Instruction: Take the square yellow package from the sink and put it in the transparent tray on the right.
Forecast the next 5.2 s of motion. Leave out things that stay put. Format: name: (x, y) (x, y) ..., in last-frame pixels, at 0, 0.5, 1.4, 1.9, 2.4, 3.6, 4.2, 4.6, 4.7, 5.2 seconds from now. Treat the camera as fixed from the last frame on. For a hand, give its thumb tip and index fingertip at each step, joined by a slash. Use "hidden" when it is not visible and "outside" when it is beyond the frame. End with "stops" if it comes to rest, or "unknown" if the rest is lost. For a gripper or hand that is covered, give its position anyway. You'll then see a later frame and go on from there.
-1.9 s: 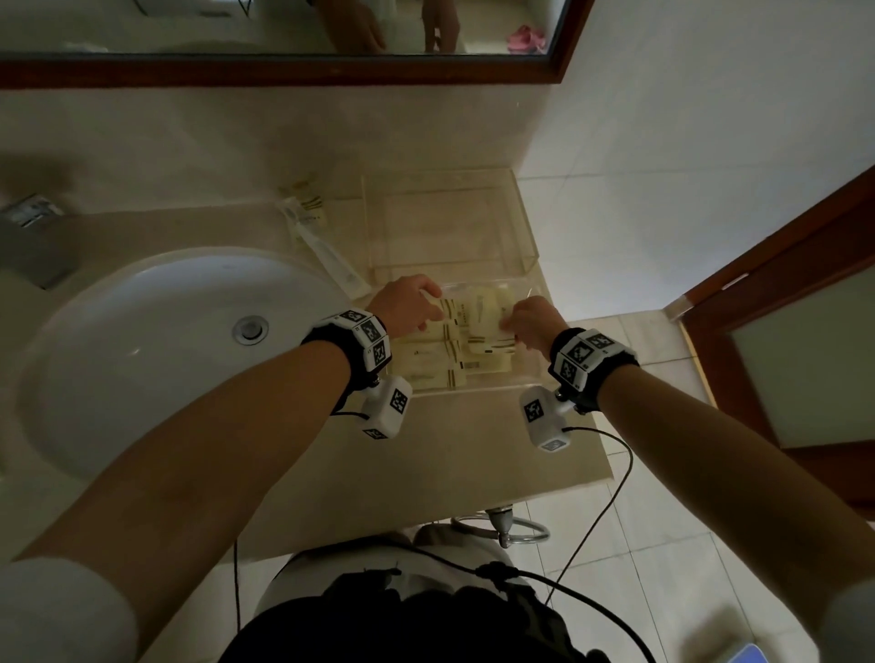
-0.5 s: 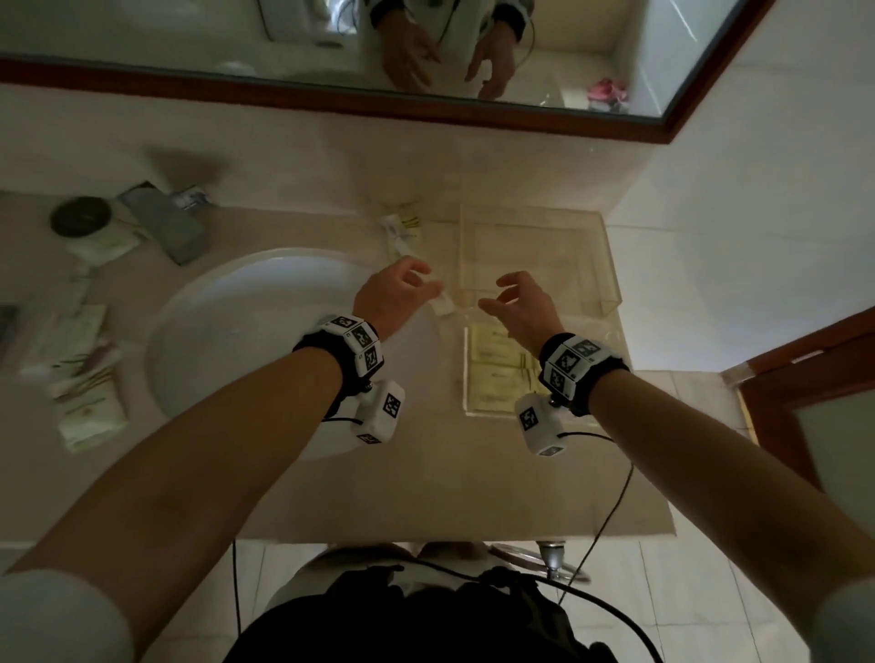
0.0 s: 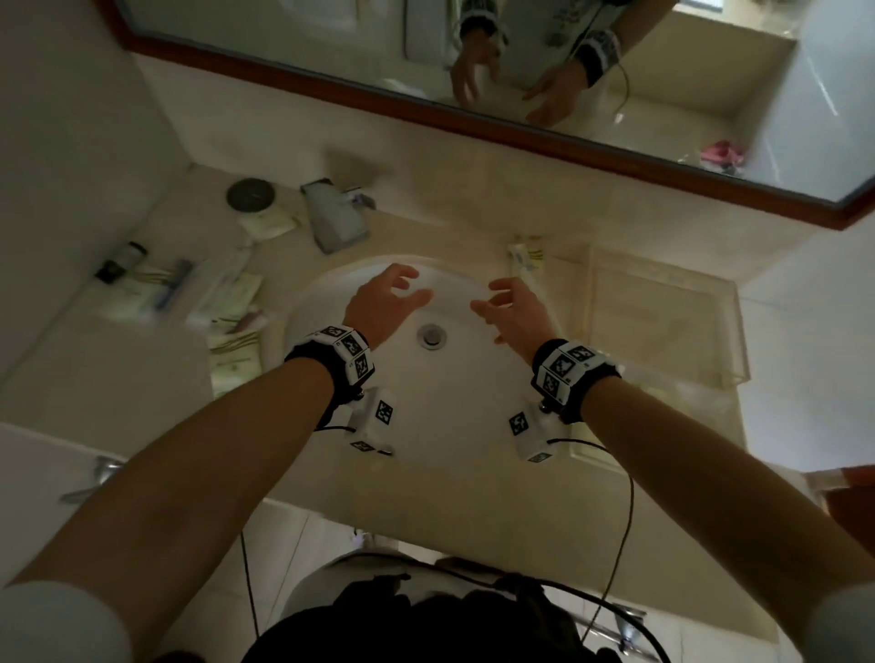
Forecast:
square yellow packet with stripes: (235, 365) (233, 366) (228, 368) (232, 324) (207, 300) (264, 296) (370, 309) (464, 323) (488, 327) (578, 353)
flat yellow packet: (234, 299) (234, 299) (234, 299) (234, 299) (234, 299) (299, 295) (413, 311) (507, 328) (532, 335) (652, 368)
left hand: (431, 289)/(419, 279) (282, 292)/(268, 281) (218, 366)/(218, 337) (228, 322)/(212, 301) (204, 303)/(194, 312) (260, 294)/(264, 290) (367, 304)/(364, 308) (458, 319)/(459, 320) (483, 321)/(485, 321) (575, 343)/(572, 344)
right hand: (472, 298)/(488, 288) (331, 296)/(349, 286) (240, 351)/(248, 356) (256, 330)/(260, 334) (256, 300)/(254, 307) (292, 285)/(289, 288) (414, 307)/(415, 311) (512, 320)/(515, 321) (538, 326)/(538, 328) (668, 364)/(674, 365)

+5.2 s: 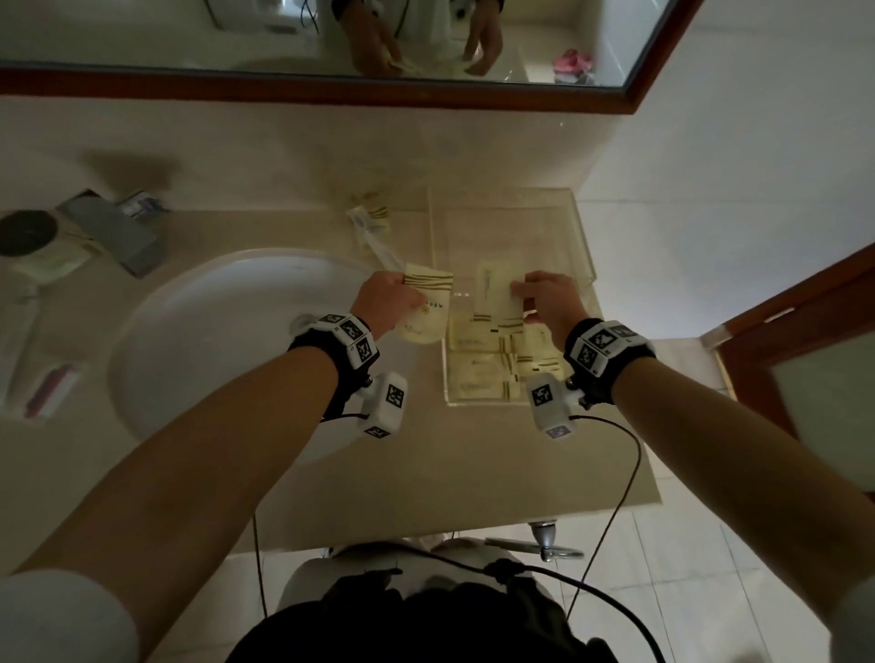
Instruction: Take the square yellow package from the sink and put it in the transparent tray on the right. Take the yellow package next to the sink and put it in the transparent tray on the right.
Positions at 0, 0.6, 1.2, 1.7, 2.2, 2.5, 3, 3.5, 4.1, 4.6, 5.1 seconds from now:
square yellow packet with stripes: (427, 303) (470, 315) (438, 313) (438, 310) (475, 315) (489, 320) (489, 322) (480, 328) (474, 322) stops
flat yellow packet: (499, 297) (536, 349) (489, 371) (481, 374) (483, 377) (483, 377) (483, 377) (483, 377) (483, 377) hidden hidden
left hand: (422, 295)/(423, 296) (470, 306)/(472, 297) (436, 305)/(438, 300) (436, 302)/(437, 296) (475, 305)/(475, 303) (468, 311)/(467, 317) (463, 305)/(450, 322) (438, 301)/(422, 326) (426, 297)/(407, 279) (276, 295)/(258, 274) (88, 310)/(73, 295)
right hand: (513, 289)/(515, 288) (553, 344)/(551, 345) (492, 356)/(489, 350) (485, 351)/(483, 345) (492, 336)/(490, 341) (510, 315)/(507, 322) (523, 313)/(515, 318) (506, 317)/(507, 321) (476, 299)/(484, 285) (319, 296)/(342, 265) (141, 311)/(170, 280)

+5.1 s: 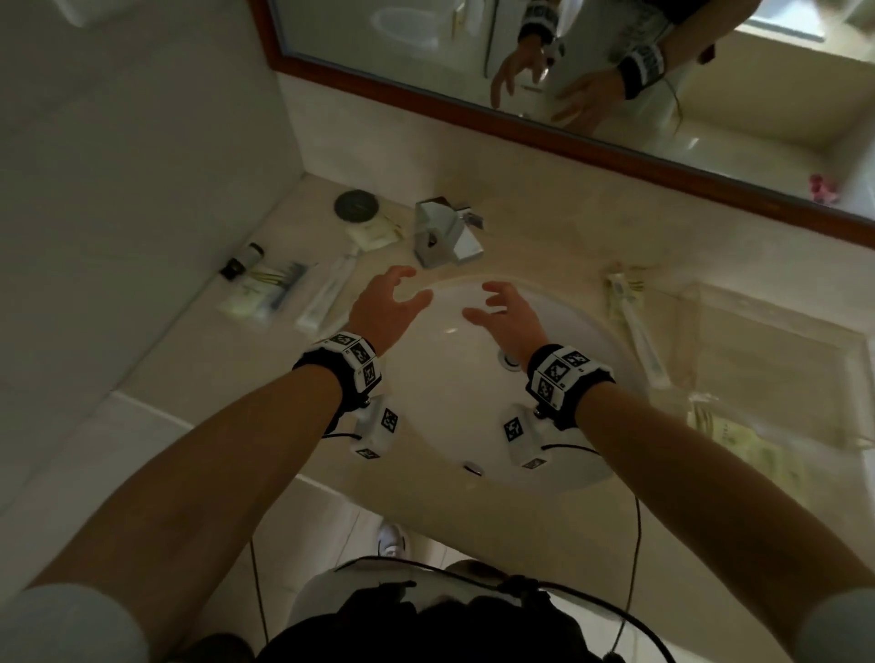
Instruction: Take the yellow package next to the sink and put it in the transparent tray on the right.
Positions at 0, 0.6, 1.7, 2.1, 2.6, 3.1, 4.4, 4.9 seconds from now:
square yellow packet with stripes: (375, 234) (375, 234) (375, 234) (374, 233) (352, 212) (331, 254) (339, 273) (335, 273)
yellow packet with hang tab: (253, 291) (253, 291) (253, 291) (253, 291) (253, 291) (253, 291) (263, 286) (263, 266)
left hand: (430, 291)/(417, 274) (332, 265)/(319, 254) (309, 256)/(300, 243) (310, 262)/(303, 248) (316, 236)/(307, 222) (328, 250)/(326, 260) (256, 285)/(253, 293) (250, 256)/(251, 260)
right hand: (463, 306)/(481, 288) (365, 278)/(382, 259) (350, 252)/(372, 228) (366, 250)/(377, 241) (361, 209)/(362, 211) (339, 239)/(338, 244) (338, 268)/(341, 268) (334, 266)/(335, 264)

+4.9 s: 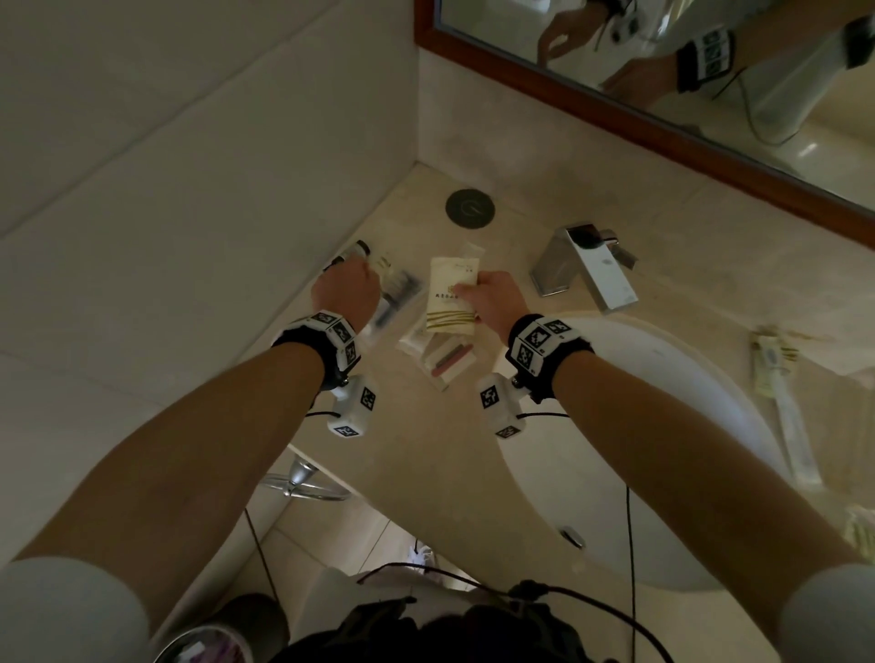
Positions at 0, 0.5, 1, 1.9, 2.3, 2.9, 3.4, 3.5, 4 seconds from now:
square yellow packet with stripes: (453, 295) (486, 300) (585, 367) (848, 495) outside outside outside outside outside
yellow packet with hang tab: (372, 273) (463, 293) (563, 361) (832, 491) outside outside outside outside outside
left hand: (366, 265)/(363, 266) (459, 293)/(463, 289) (561, 362)/(550, 368) (798, 459)/(796, 471) outside outside outside outside outside
right hand: (455, 289)/(452, 284) (489, 299)/(486, 296) (589, 368)/(594, 369) outside/(869, 500) outside outside outside outside outside

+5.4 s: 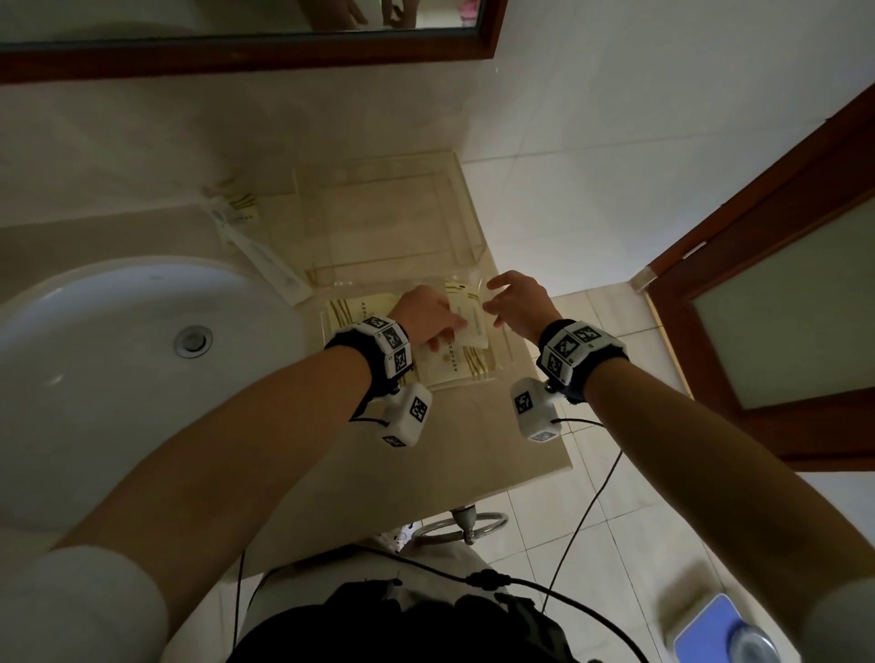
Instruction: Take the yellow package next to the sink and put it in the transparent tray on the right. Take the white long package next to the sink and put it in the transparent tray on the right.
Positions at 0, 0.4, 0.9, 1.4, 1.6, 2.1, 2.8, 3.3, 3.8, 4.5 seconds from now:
yellow packet with hang tab: (465, 317) (464, 320) (471, 324) (443, 313) stops
long white toothbrush package: (260, 253) (260, 253) (260, 253) (260, 253) (260, 253) (260, 253) (249, 240) (233, 250) (195, 267) (168, 284)
left hand: (463, 322)/(458, 325) (464, 339)/(458, 293) (465, 353)/(472, 313) (403, 293)/(390, 253) (332, 268)/(319, 241) (175, 240)/(165, 228) (144, 234)/(146, 237) (170, 233)/(180, 242) (165, 247)/(168, 260) (133, 262)/(143, 277)
right hand: (487, 305)/(487, 289) (484, 302)/(481, 288) (493, 304)/(490, 289) (427, 273)/(430, 261) (369, 255)/(380, 242) (224, 237)/(247, 211) (245, 258)/(266, 249) (224, 254)/(238, 263) (190, 263)/(194, 270) (214, 264)/(238, 217)

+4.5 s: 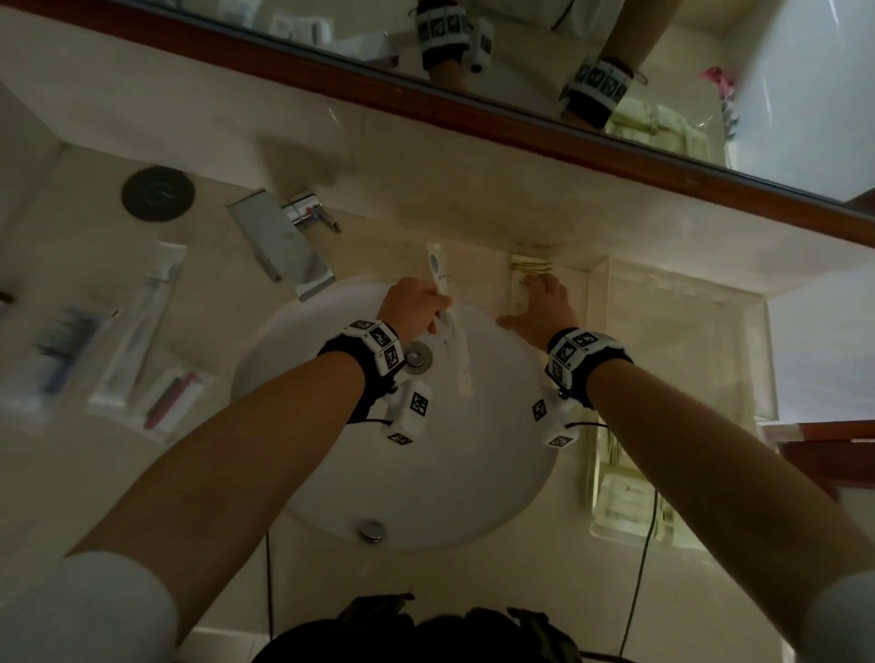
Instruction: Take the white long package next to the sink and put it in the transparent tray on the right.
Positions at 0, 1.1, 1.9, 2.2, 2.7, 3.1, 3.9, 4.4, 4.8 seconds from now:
long white toothbrush package: (451, 320) (438, 329) (461, 335) (494, 354) (572, 391) (640, 435) (686, 468) (695, 460) (701, 444)
small yellow sachet: (530, 280) (522, 298) (519, 313) (535, 336) (624, 395) (726, 459) (742, 506) (743, 525) hidden
left hand: (447, 298)/(445, 312) (435, 307)/(431, 323) (462, 310)/(457, 331) (495, 328)/(490, 349) (578, 367)/(567, 381) (648, 412)/(635, 428) (697, 450)/(678, 462) (700, 444)/(695, 440) (708, 445)/(701, 435)
right hand: (498, 318)/(529, 278) (502, 331)/(520, 296) (522, 307)/(527, 318) (552, 322)/(554, 316) (634, 376)/(633, 376) (736, 438)/(735, 438) (749, 514)/(726, 506) (716, 502)/(703, 477) (711, 476)/(699, 459)

